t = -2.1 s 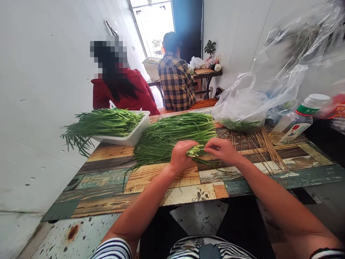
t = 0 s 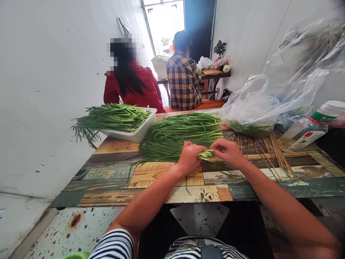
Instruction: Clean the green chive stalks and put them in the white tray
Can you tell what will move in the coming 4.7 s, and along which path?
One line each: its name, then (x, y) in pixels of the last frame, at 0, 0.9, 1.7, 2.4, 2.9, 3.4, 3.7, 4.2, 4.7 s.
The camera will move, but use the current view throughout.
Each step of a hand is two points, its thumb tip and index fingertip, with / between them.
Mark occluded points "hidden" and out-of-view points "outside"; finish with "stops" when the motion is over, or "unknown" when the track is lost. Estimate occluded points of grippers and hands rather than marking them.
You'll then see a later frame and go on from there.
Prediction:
right hand: (214, 150)/(211, 150) (224, 150)/(225, 153) (219, 147)/(218, 148) (213, 149)/(214, 150) (216, 149)/(216, 152) (217, 144)/(218, 142) (218, 141)/(216, 144) (218, 139)/(216, 143) (219, 141)/(219, 145)

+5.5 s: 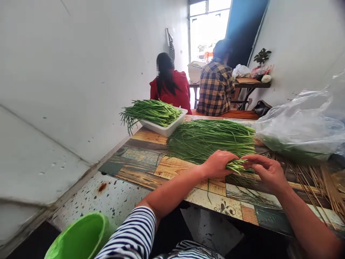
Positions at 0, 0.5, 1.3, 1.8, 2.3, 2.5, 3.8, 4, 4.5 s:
bunch of green chives: (205, 157) (200, 151) (115, 127) (138, 144) stops
left hand: (233, 171)/(239, 162) (229, 151)/(235, 144) (144, 132)/(149, 131) (159, 151)/(162, 148) (185, 161)/(190, 151) (219, 164)/(223, 163) (238, 162)/(240, 160) (244, 168)/(248, 163) (242, 171)/(242, 173)
right hand: (251, 166)/(244, 160) (225, 161)/(224, 149) (226, 156)/(221, 147) (239, 145)/(235, 144) (254, 165)/(253, 167) (259, 169)/(255, 171) (260, 171)/(258, 174) (258, 170)/(254, 171) (260, 180)/(257, 181)

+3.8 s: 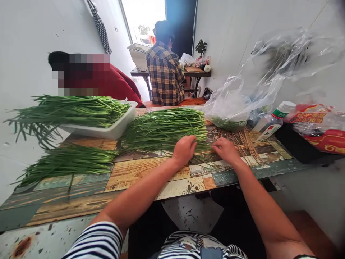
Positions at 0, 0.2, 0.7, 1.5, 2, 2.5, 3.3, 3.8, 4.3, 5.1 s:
left hand: (196, 144)/(198, 141) (202, 147)/(204, 142) (201, 150)/(201, 151) (201, 147)/(201, 148) (200, 151)/(205, 146) (195, 149)/(200, 148) (197, 152)/(203, 152) (191, 139)/(192, 140) (193, 141)/(195, 138) (197, 144)/(198, 146)
right hand: (213, 146)/(213, 148) (211, 145)/(209, 147) (214, 152)/(212, 153) (217, 144)/(219, 150) (212, 150)/(212, 153) (217, 144)/(218, 148) (206, 152)/(206, 154) (208, 146)/(208, 148) (208, 145)/(207, 146) (213, 135)/(211, 145)

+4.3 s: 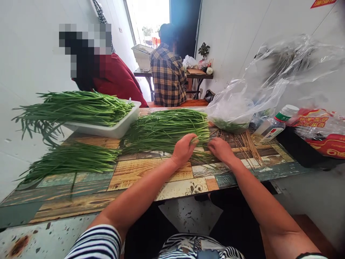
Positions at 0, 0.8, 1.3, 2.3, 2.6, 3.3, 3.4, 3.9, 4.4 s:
left hand: (196, 142)/(197, 139) (199, 144)/(200, 147) (195, 138)/(196, 138) (191, 147)/(197, 146) (192, 144)/(196, 141) (191, 149)/(199, 147) (192, 149)/(199, 147) (192, 149)/(200, 149) (191, 143)/(196, 138)
right hand: (210, 146)/(209, 147) (217, 136)/(213, 146) (201, 144)/(202, 147) (212, 145)/(211, 149) (207, 142)/(206, 144) (212, 140)/(211, 140) (211, 141)/(210, 139) (204, 147)/(205, 153) (208, 143)/(208, 145)

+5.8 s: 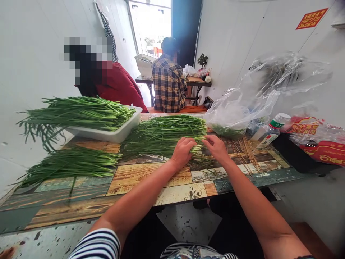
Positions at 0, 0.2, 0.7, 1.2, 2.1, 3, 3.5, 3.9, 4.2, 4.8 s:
left hand: (189, 151)/(197, 146) (189, 150)/(196, 145) (190, 152)/(197, 148) (194, 149)/(197, 147) (192, 147)/(195, 145) (185, 147)/(191, 139) (185, 147)/(192, 139) (187, 150)/(196, 142) stops
right hand: (203, 140)/(203, 140) (200, 140)/(200, 142) (201, 139)/(201, 139) (202, 136)/(203, 138) (201, 137)/(202, 139) (203, 139)/(200, 137) (204, 139)/(202, 147) (201, 143)/(201, 150) (205, 140)/(203, 143) (202, 148)/(201, 149)

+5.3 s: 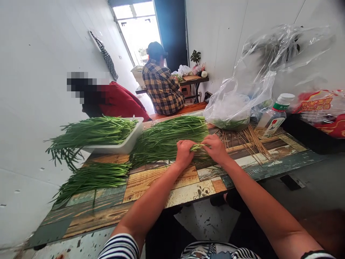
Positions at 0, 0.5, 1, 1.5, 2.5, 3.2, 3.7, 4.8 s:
right hand: (203, 143)/(202, 145) (202, 145)/(200, 146) (216, 136)/(215, 138) (204, 144)/(204, 148) (211, 142)/(211, 147) (211, 138)/(212, 145) (206, 148)/(207, 149) (214, 146)/(214, 149)

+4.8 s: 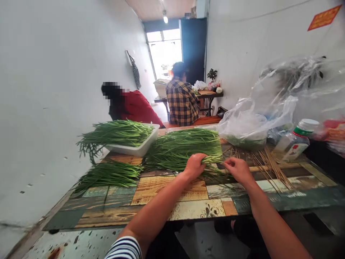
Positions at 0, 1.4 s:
right hand: (225, 163)/(225, 165) (226, 154)/(231, 164)

